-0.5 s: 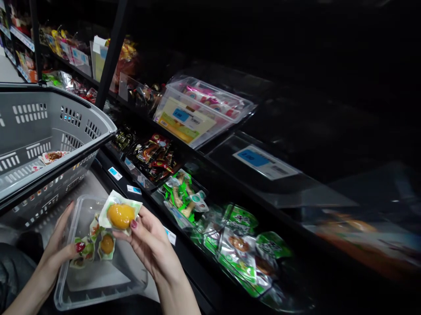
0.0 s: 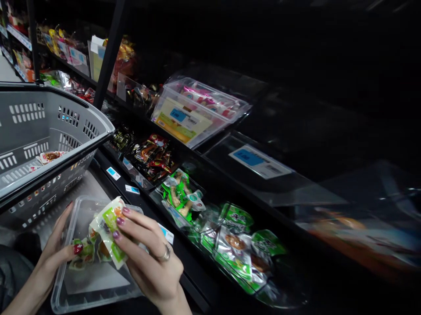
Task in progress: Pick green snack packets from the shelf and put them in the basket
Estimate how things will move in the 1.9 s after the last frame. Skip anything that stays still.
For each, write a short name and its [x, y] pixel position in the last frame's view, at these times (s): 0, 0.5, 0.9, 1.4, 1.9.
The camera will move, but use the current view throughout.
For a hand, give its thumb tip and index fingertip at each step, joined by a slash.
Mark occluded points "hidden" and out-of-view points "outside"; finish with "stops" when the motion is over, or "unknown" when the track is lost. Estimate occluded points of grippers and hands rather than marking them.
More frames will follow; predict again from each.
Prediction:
green egg snack packet: [113, 230] [136, 217] [138, 209] [163, 210] [176, 187]
right hand: [123, 241]/[112, 236] [134, 233]/[146, 216] [147, 216]/[146, 202] [165, 204]/[156, 194] [176, 187]/[182, 180]

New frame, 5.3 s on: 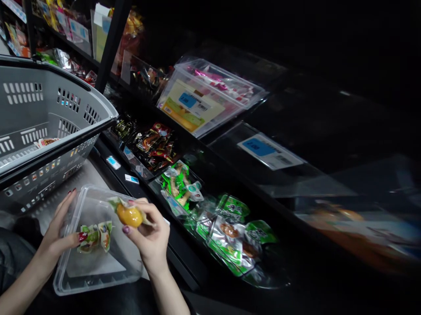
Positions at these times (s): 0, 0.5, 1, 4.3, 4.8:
green egg snack packet: [130, 214] [166, 229] [163, 207] hidden hidden
green egg snack packet: [105, 234] [105, 234] [105, 234] [129, 219] [141, 217]
right hand: [122, 223]/[129, 208] [173, 210]/[148, 214] [163, 210]/[164, 193] [127, 230]/[136, 214] [147, 211]/[131, 196]

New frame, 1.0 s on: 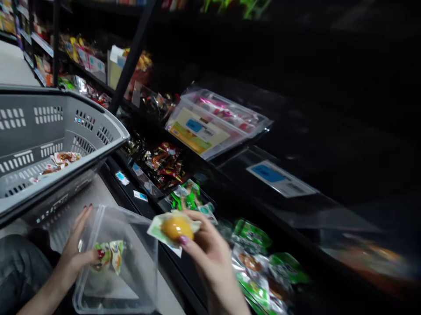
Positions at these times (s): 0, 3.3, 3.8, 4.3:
green egg snack packet: [116, 255] [141, 239] [152, 237] [183, 224]
right hand: [174, 232]/[175, 215] [139, 250]/[148, 234] [158, 232]/[142, 215] [190, 219]/[179, 197]

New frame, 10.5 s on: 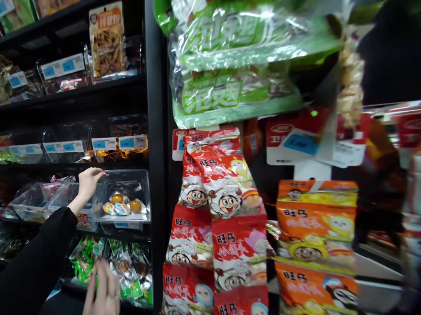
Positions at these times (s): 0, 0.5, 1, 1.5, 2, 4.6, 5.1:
clear plastic bin of blue egg packets: [122, 199] [123, 195] [124, 195] [127, 203] [132, 201] [138, 206] [138, 206]
left hand: [104, 172]/[104, 172] [103, 168]/[104, 169] [100, 171]/[100, 162] [101, 190]/[106, 181] [105, 202]/[113, 184] unknown
right hand: [99, 261]/[98, 242] [133, 219]/[128, 212] [133, 219]/[128, 210] [122, 212]/[122, 212] [111, 205]/[115, 202] unknown

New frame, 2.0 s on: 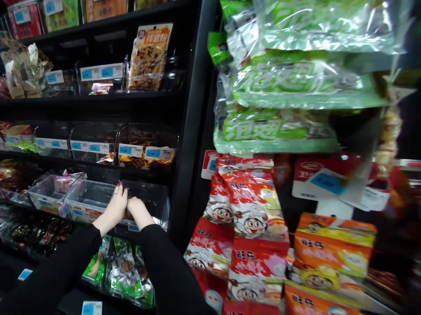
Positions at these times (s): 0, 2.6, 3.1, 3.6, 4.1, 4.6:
blue and orange egg packet: hidden hidden hidden [45, 263] outside outside

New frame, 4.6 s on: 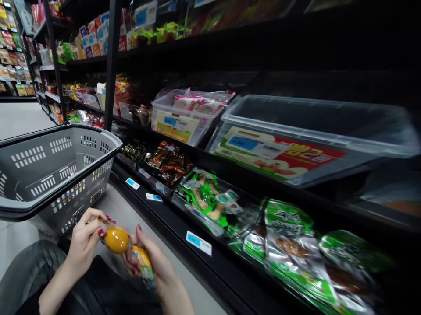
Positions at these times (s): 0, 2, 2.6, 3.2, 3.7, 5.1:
blue and orange egg packet: [116, 239] [106, 243] [112, 232] [116, 237] [115, 238] [108, 228]
blue and orange egg packet: [143, 264] [120, 241] [138, 264] [143, 262] [143, 262] [124, 256]
left hand: [101, 225]/[108, 235] [110, 219]/[122, 240] [97, 217]/[122, 227] [102, 224]/[126, 242] [101, 225]/[128, 240] [101, 221]/[113, 223]
right hand: [133, 228]/[128, 251] [100, 255]/[97, 275] [118, 242]/[123, 262] [123, 237]/[129, 254] [123, 238]/[130, 257] [104, 249]/[113, 221]

